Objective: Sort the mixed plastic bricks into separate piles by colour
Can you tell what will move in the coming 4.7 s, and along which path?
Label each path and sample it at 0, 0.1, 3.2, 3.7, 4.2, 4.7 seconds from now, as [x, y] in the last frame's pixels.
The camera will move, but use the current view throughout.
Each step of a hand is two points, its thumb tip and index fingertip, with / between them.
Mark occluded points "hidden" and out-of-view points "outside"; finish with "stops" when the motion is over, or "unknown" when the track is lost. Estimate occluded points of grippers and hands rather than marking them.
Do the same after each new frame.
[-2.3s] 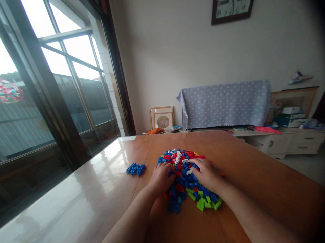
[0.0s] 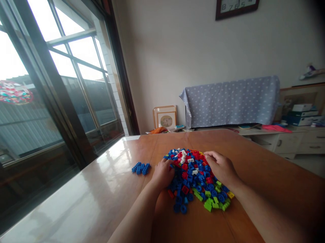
left hand: [172, 170]/[176, 164] [174, 171]/[177, 165] [175, 161]/[174, 160] [167, 161]/[167, 159] [174, 168]/[174, 164] [188, 181]/[186, 172]
right hand: [208, 157]/[204, 155] [208, 157]/[204, 156] [244, 159]/[244, 162] [236, 156]/[235, 158] [197, 165]/[198, 166] [200, 175]/[198, 169]

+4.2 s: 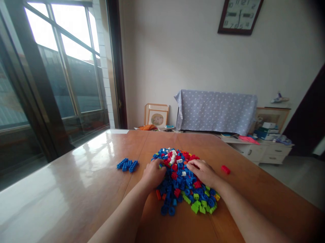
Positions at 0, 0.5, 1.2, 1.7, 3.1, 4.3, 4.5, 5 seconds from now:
left hand: [165, 168]/[165, 163] [178, 182]/[177, 172] [179, 186]/[177, 179] [184, 197]/[174, 162] [173, 175]/[172, 173] [174, 175]/[175, 172] [172, 171]/[173, 171] [169, 168]/[169, 164]
right hand: [188, 166]/[188, 167] [190, 177]/[188, 170] [191, 159]/[189, 154] [165, 152]/[169, 148] [206, 162]/[205, 161] [209, 162]/[205, 160] [214, 162]/[211, 160] [233, 161]/[234, 157]

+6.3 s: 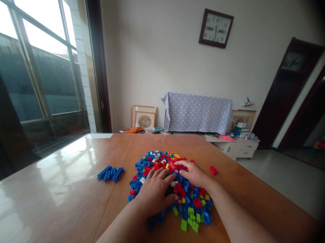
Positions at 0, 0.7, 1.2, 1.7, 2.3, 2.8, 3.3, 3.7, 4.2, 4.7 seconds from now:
long red brick: hidden [177, 168] [200, 156] hidden hidden [215, 170] stops
left hand: [177, 200]/[178, 177] [164, 180]/[169, 176] [163, 177]/[167, 171] [163, 177]/[166, 172] [174, 188]/[168, 170] [177, 201]/[170, 170] [176, 200]/[167, 163] [170, 189]/[167, 174] [165, 173]/[166, 176] [164, 172]/[164, 169]
right hand: [181, 172]/[174, 164] [179, 172]/[176, 168] [199, 156]/[197, 153] unknown

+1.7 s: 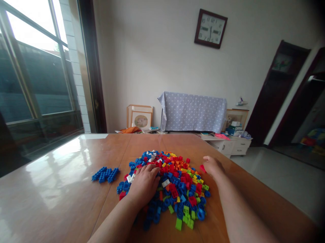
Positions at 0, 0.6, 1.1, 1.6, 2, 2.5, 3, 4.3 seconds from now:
left hand: [159, 177]/[162, 171] [170, 187]/[164, 170] [172, 199]/[165, 170] [171, 199]/[163, 163] [165, 188]/[163, 173] [161, 173]/[161, 175] [160, 172]/[160, 169] [161, 170]/[161, 161]

